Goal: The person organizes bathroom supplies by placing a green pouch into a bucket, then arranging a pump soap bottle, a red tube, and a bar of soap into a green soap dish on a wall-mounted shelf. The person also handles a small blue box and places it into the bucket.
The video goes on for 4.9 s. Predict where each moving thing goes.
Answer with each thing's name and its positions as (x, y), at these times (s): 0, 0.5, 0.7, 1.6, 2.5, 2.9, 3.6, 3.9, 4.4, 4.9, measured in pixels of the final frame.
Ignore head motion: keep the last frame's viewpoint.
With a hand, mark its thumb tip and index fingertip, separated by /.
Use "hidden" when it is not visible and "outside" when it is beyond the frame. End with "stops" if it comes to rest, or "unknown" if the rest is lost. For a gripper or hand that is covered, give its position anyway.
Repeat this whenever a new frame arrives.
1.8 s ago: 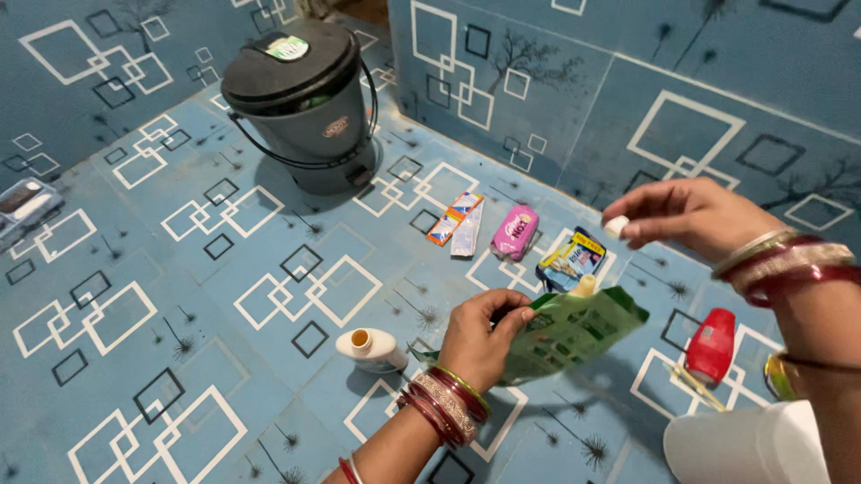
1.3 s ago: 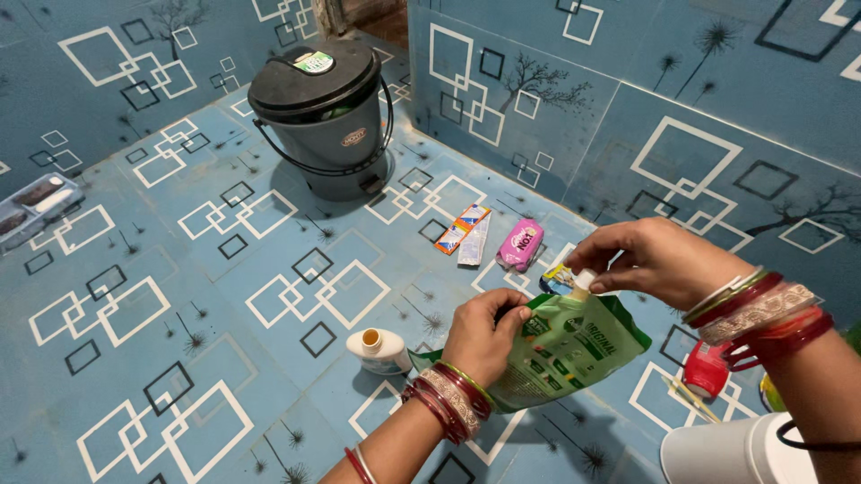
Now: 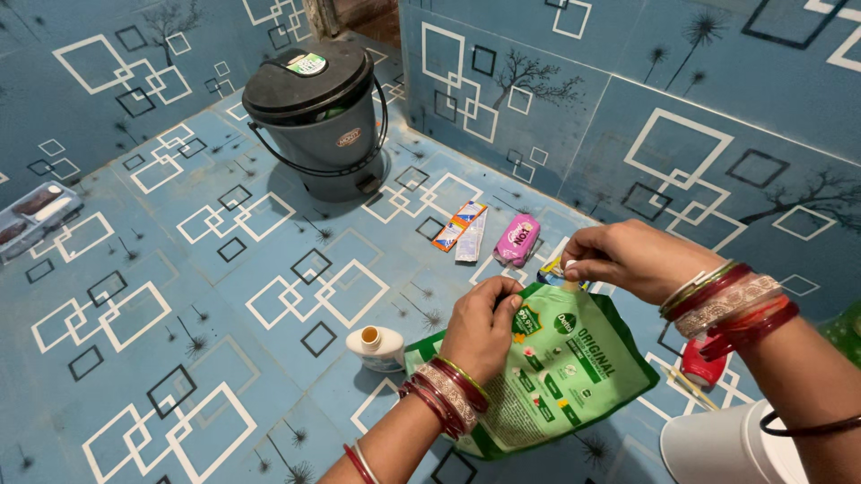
green refill pouch: (552, 374) (556, 382) (560, 383) (549, 361) (578, 349) (529, 289) (458, 169) (424, 179) (425, 195) (431, 202)
small white pouch cap: (572, 268) (563, 268) (560, 269) (558, 257) (521, 219) (507, 205) (444, 104) (410, 121) (411, 145) (416, 151)
grey pedal bin with black lid: (320, 124) (320, 124) (320, 124) (320, 124) (320, 124) (320, 124) (320, 124) (320, 124) (320, 124) (300, 130)
left hand: (517, 298)/(515, 293) (550, 316)/(537, 321) (553, 310)/(542, 317) (546, 294)/(540, 299) (542, 292)/(537, 295) (493, 245)/(485, 249) (338, 206)/(315, 165) (317, 177)/(316, 156) (313, 178)/(312, 161) (307, 191)/(309, 170)
right hand: (560, 272)/(566, 268) (551, 271)/(560, 269) (546, 268)/(566, 270) (550, 246)/(534, 244) (540, 260)/(549, 257) (551, 270)/(548, 223) (500, 152)/(496, 123) (465, 164)/(461, 139) (465, 184)/(461, 163) (469, 191)/(466, 171)

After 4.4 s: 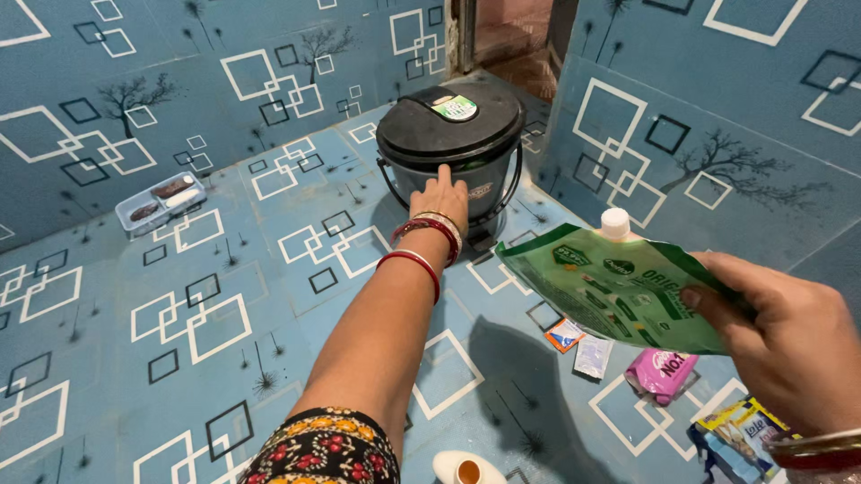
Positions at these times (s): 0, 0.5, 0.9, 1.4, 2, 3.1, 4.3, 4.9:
green refill pouch: (616, 289) (625, 302) (637, 310) (691, 268) (448, 151) (433, 207) (424, 184) (432, 215)
small white pouch cap: (615, 222) (620, 232) (633, 236) (727, 170) (407, 199) (376, 228) (407, 227) hidden
grey pedal bin with black lid: (453, 161) (456, 160) (460, 171) (474, 203) (448, 207) (437, 206) (433, 222) (436, 222)
left hand: (452, 214)/(454, 194) (442, 226)/(447, 201) (450, 222)/(459, 204) (450, 213)/(475, 180) (379, 130)/(392, 82) (408, 187)/(435, 142) (378, 163)/(394, 121) (388, 197)/(408, 156)
right hand: (689, 296)/(684, 263) (697, 309)/(690, 276) (705, 313)/(709, 286) (779, 283)/(762, 265) (501, 196)/(468, 175) (488, 200)/(493, 198) (429, 256)/(482, 236) (439, 251)/(489, 219)

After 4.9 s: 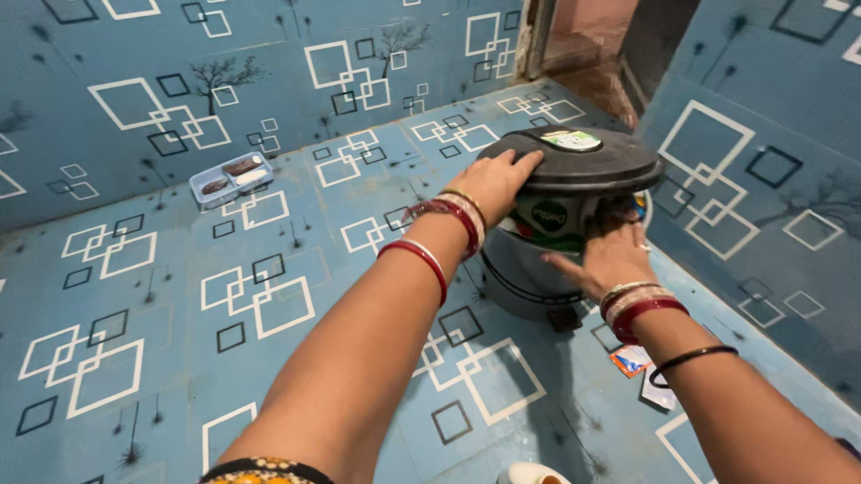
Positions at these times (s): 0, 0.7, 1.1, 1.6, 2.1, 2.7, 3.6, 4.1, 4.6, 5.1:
grey pedal bin with black lid: (558, 226) (591, 228) (615, 244) stops
left hand: (506, 192)/(536, 152) (541, 228)/(569, 180) (592, 295)/(636, 234) (713, 448)/(738, 349) outside/(808, 453) outside outside outside outside outside/(630, 434)
right hand: (547, 256)/(601, 229) (661, 315)/(704, 280) (710, 333)/(751, 291) (781, 417)/(805, 354) outside outside outside outside outside outside

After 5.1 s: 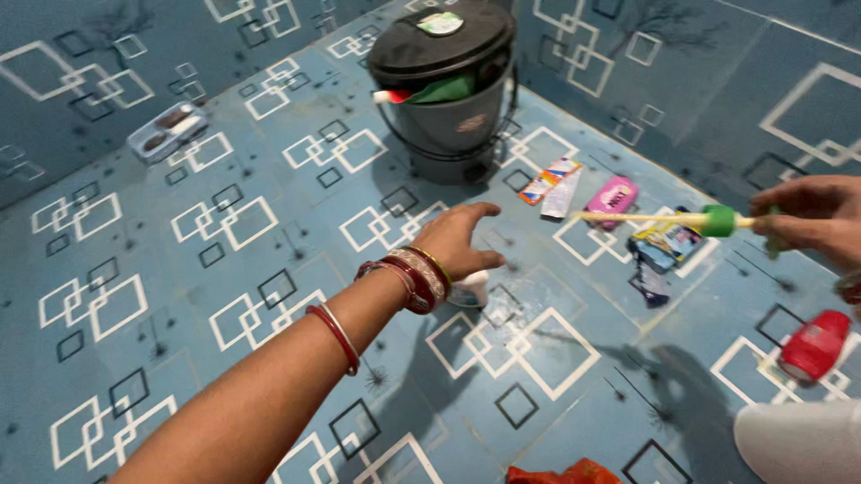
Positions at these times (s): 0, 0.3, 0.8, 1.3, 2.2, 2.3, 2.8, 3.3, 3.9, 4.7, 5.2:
white hand soap bottle: (468, 286) (468, 286) (442, 278) (438, 267) (423, 264) (422, 264) (421, 262) (421, 265) (463, 239) (469, 217) (470, 218)
green soap pump with tube: (718, 221) (591, 220) (471, 223) (430, 245) (426, 246) (424, 246) (433, 240) (434, 240) (464, 173) (498, 122) (504, 118)
left hand: (500, 263)/(495, 209) (444, 301)/(438, 242) (435, 305)/(423, 250) (433, 282)/(435, 243) (429, 279)/(423, 247) (427, 278)/(420, 246) (425, 278)/(424, 244) (436, 281)/(427, 255) (473, 234)/(469, 209) (485, 203)/(487, 176) (491, 206)/(494, 176)
right hand: (762, 223)/(763, 205) (623, 216)/(625, 193) (477, 218)/(473, 200) (434, 253)/(424, 234) (422, 221)/(429, 225) (433, 228)/(419, 221) (419, 263)/(439, 219) (418, 265)/(435, 218) (484, 172)/(475, 159) (497, 139)/(505, 101) (501, 144)/(502, 95)

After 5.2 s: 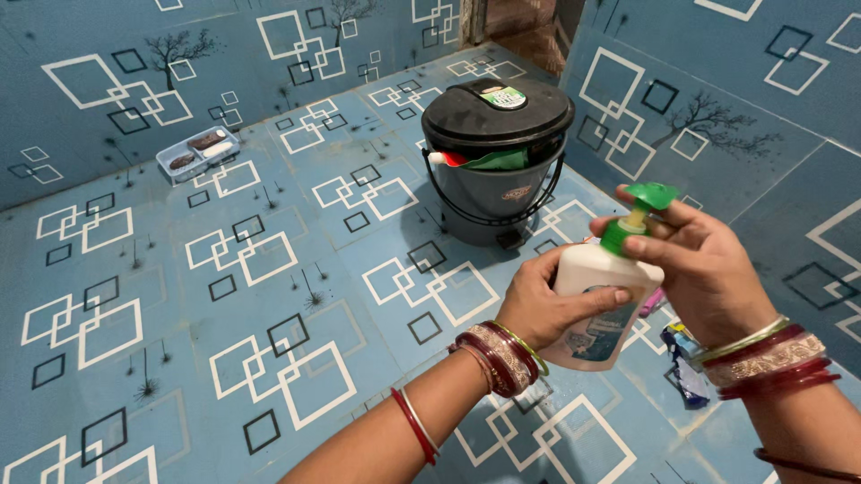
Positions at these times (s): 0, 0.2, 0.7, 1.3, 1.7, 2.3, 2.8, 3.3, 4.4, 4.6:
white hand soap bottle: (597, 308) (604, 295) (626, 241) (752, 110) outside hidden hidden hidden hidden hidden
green soap pump with tube: (632, 222) (635, 214) (646, 169) (790, 13) outside hidden hidden hidden hidden hidden
left hand: (621, 300)/(607, 268) (624, 287)/(610, 256) (654, 228)/(627, 208) (791, 89)/(744, 80) outside unknown
right hand: (637, 246)/(623, 199) (638, 229)/(626, 187) (659, 181)/(648, 154) (801, 26)/outside outside unknown

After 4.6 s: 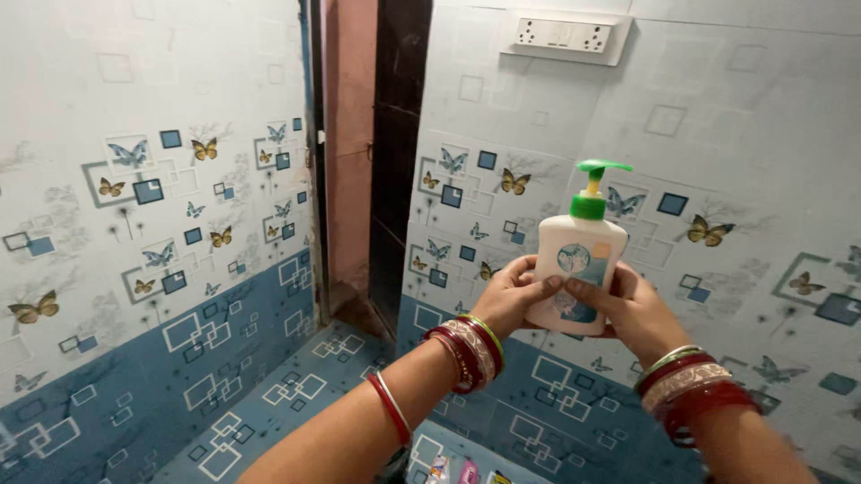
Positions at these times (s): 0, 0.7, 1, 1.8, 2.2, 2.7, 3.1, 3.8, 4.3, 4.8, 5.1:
white hand soap bottle: (576, 276) (696, 337) (735, 338) outside outside hidden hidden hidden hidden hidden hidden
green soap pump with tube: (592, 192) (734, 226) (791, 214) outside outside hidden hidden hidden hidden hidden hidden
left hand: (559, 279)/(553, 262) (673, 357)/(661, 312) (705, 358)/(695, 308) outside outside unknown
right hand: (573, 282)/(578, 276) (699, 345)/(706, 340) (731, 342)/(741, 341) outside outside unknown

